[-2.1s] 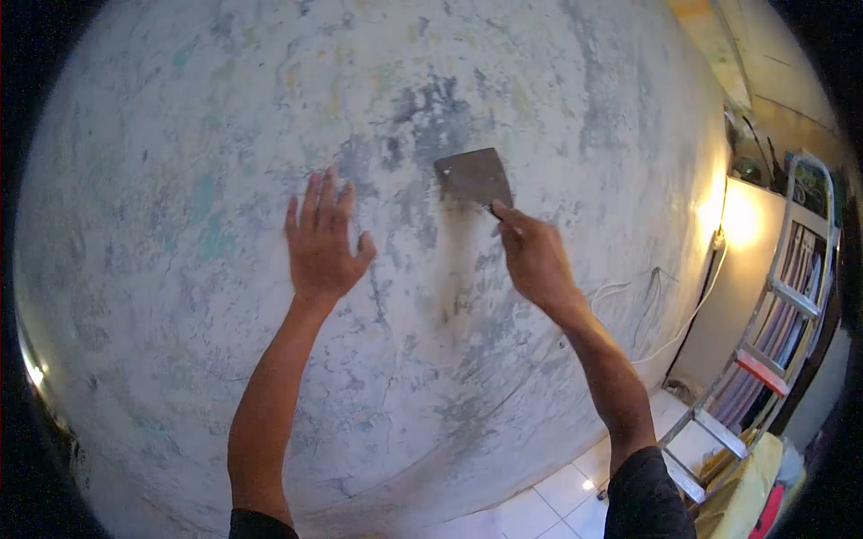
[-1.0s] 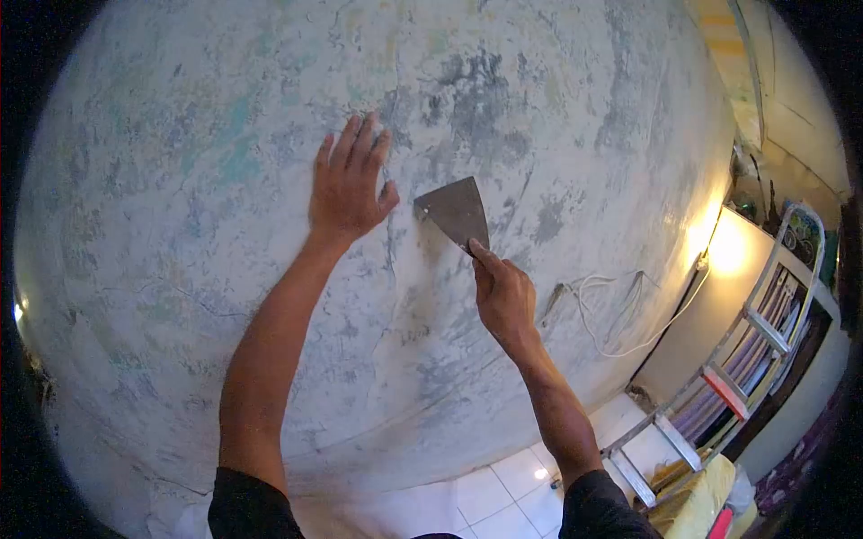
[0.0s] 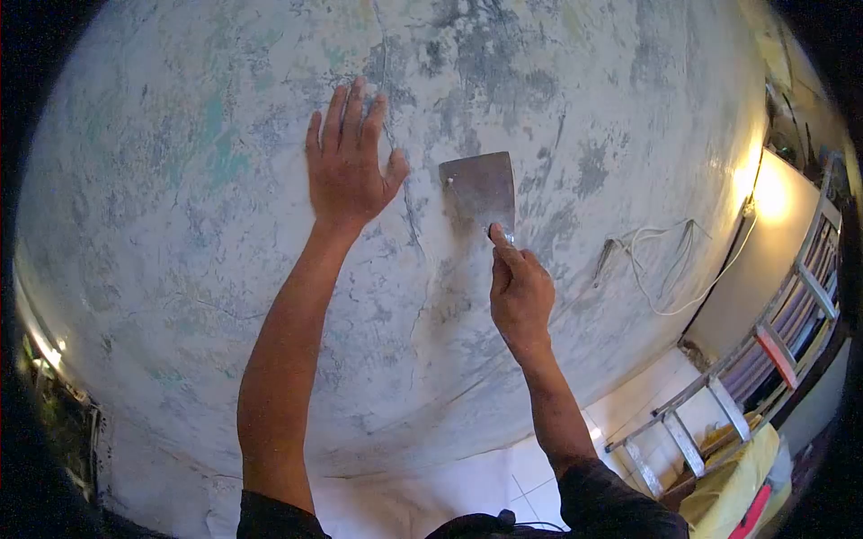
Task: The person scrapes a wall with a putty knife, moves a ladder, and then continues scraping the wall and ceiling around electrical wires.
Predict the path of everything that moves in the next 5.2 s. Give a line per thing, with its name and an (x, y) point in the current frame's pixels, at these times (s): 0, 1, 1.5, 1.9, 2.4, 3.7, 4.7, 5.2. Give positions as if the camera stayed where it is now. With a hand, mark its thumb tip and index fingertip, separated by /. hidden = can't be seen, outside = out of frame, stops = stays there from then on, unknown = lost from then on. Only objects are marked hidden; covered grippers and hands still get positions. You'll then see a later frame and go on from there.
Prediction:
metal putty knife: (484, 197) (487, 195) (485, 167) (473, 166) (468, 208) (475, 215) (419, 231) (418, 227)
left hand: (390, 151)/(383, 97) (398, 147)/(387, 96) (397, 150)/(388, 98) (390, 147)/(387, 98) (387, 147)/(386, 97) (487, 242)/(469, 195) (418, 256)/(438, 216) (414, 249)/(429, 208)
right hand: (496, 254)/(493, 225) (500, 255)/(496, 224) (502, 239)/(498, 205) (494, 241)/(488, 204) (482, 276)/(478, 242) (502, 260)/(497, 274) (454, 276)/(435, 288) (450, 272)/(438, 298)

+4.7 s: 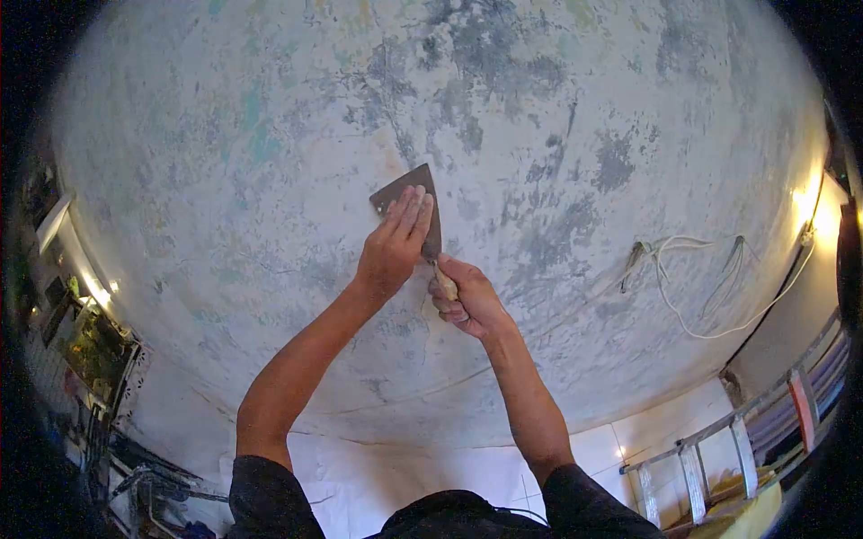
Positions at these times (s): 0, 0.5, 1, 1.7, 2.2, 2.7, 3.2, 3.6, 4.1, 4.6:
metal putty knife: (415, 209) (411, 205) (410, 185) (408, 185) (409, 160) (436, 184) (444, 198) (460, 238) (484, 211) (513, 217)
left hand: (415, 232)/(432, 197) (410, 225)/(425, 189) (410, 210)/(425, 173) (408, 205)/(423, 169) (408, 178)/(426, 140) (433, 199)/(454, 165) (435, 219)/(464, 187) (448, 261)/(466, 234) (467, 233)/(492, 206) (484, 231)/(522, 212)
right hand: (443, 253)/(426, 263) (436, 249)/(420, 270) (433, 232)/(414, 252) (431, 230)/(413, 248) (435, 205)/(420, 226) (455, 229)/(438, 249) (460, 239)/(438, 255) (474, 283)/(454, 299) (494, 257)/(481, 284) (511, 257)/(499, 292)

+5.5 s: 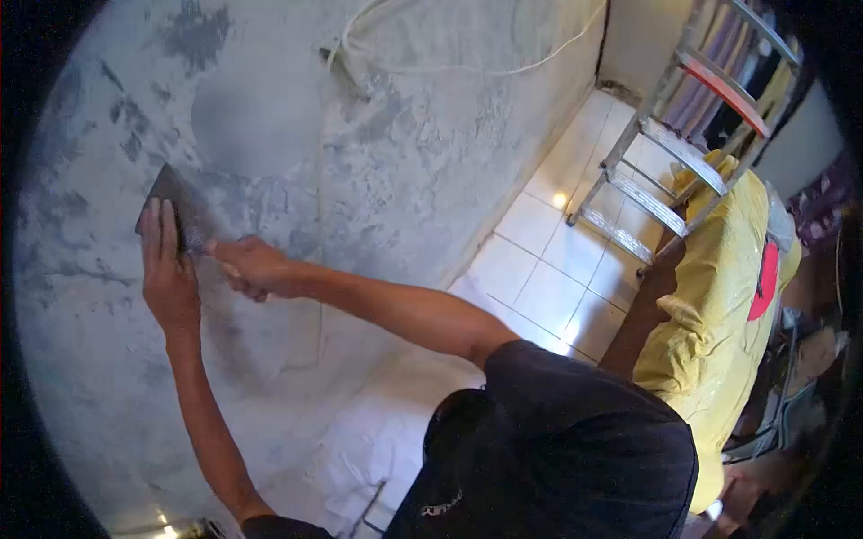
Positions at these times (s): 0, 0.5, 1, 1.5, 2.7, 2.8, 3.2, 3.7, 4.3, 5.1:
metal putty knife: (181, 218) (327, 246) (391, 314) (395, 356) (454, 240) (460, 245) (477, 209) (497, 201) (488, 224) (486, 226)
left hand: (173, 249)/(166, 200) (500, 501)/(487, 505) (545, 457)/(538, 457) (617, 404)/(615, 401) (663, 352)/(661, 359) (655, 332)/(653, 332) (646, 280)/(642, 276) (643, 320)/(638, 318) (647, 290)/(642, 288) (654, 284)/(648, 278)
right hand: (215, 242)/(236, 273) (361, 250)/(377, 272) (414, 303)/(430, 315) (403, 336)/(418, 344) (488, 217)/(485, 211) (477, 230)/(485, 220) (480, 202)/(496, 198) (504, 195)/(515, 190) (490, 215)/(507, 210) (491, 216)/(506, 208)

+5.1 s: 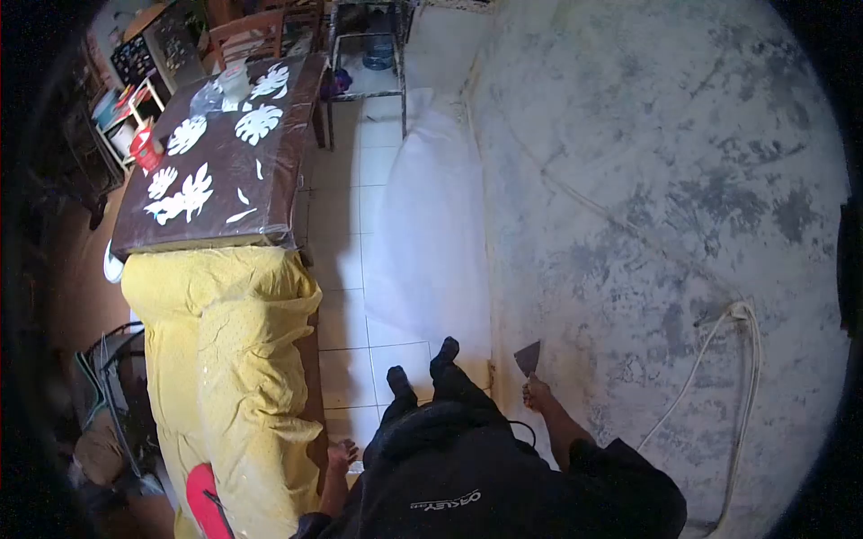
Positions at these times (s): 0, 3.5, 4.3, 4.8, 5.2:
metal putty knife: (527, 361) (639, 430) outside (655, 537) (738, 512)
left hand: (341, 437)/(351, 438) (802, 250)/(813, 193) unknown
right hand: (530, 372)/(525, 387) (594, 446)/(584, 431) outside (618, 537)/outside (706, 511)/(719, 517)

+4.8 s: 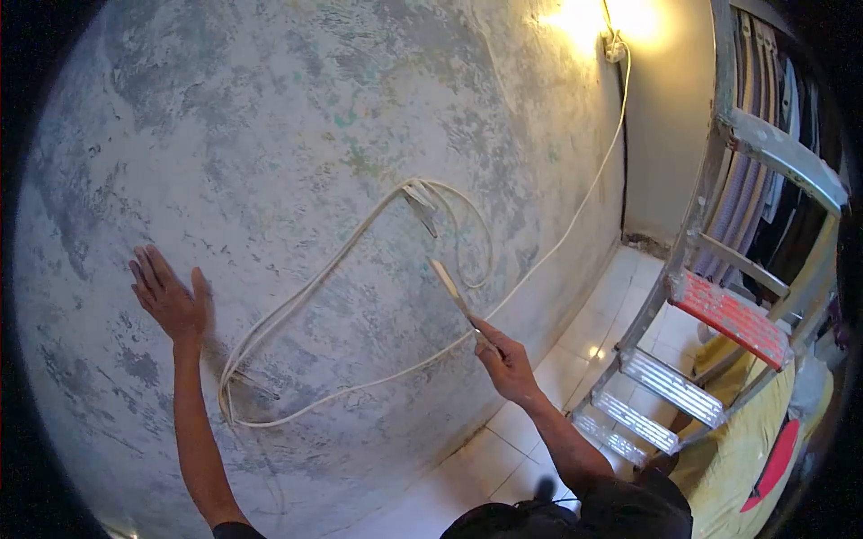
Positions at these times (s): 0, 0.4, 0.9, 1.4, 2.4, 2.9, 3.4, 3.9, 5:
metal putty knife: (453, 292) (356, 223) (350, 210) (343, 224) (312, 261) (319, 270) (307, 252) (295, 226) (302, 219)
left hand: (191, 265)/(150, 246) (188, 268)/(148, 247) (186, 271)/(148, 252) (185, 271)/(151, 250) (200, 278)/(170, 248) (314, 298)/(319, 271) (301, 278)/(304, 252) (300, 260)/(296, 230) (306, 247)/(305, 215)
right hand: (479, 348)/(475, 320) (382, 279)/(376, 249) (364, 254)/(367, 237) (362, 268)/(365, 254) (348, 302)/(335, 283) (351, 317)/(336, 297) (337, 301)/(324, 281) (325, 282)/(310, 260) (334, 267)/(319, 245)

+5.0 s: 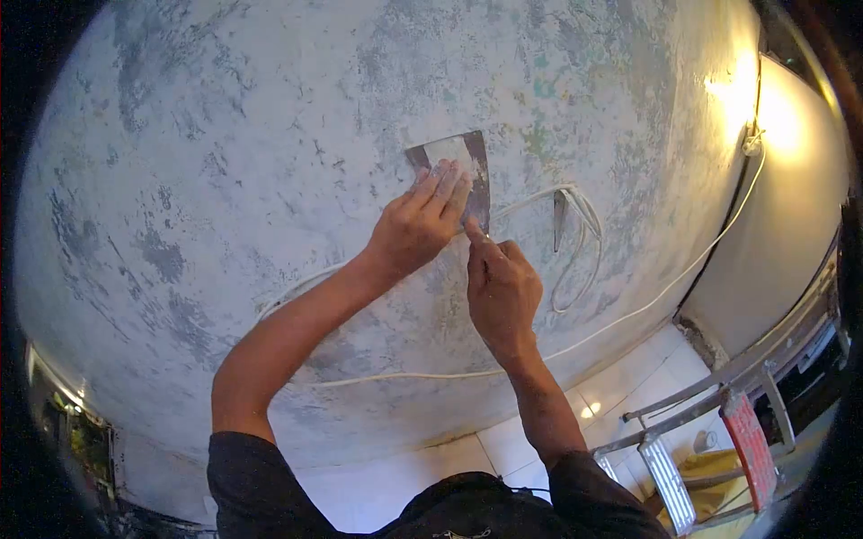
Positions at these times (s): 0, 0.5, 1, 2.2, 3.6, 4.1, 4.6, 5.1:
metal putty knife: (458, 177) (451, 153) (454, 184) (454, 180) (446, 176) (453, 107) (448, 156) (445, 158)
left hand: (446, 209)/(463, 174) (441, 187)/(459, 148) (442, 208)/(458, 175) (444, 208)/(462, 179) (306, 125)/(285, 75) stops
right hand: (475, 251)/(471, 218) (466, 232)/(464, 195) (465, 258)/(460, 226) (467, 256)/(462, 228) (462, 230)/(462, 199) (466, 181)/(474, 157) (465, 212)/(470, 188) (461, 209)/(467, 185)

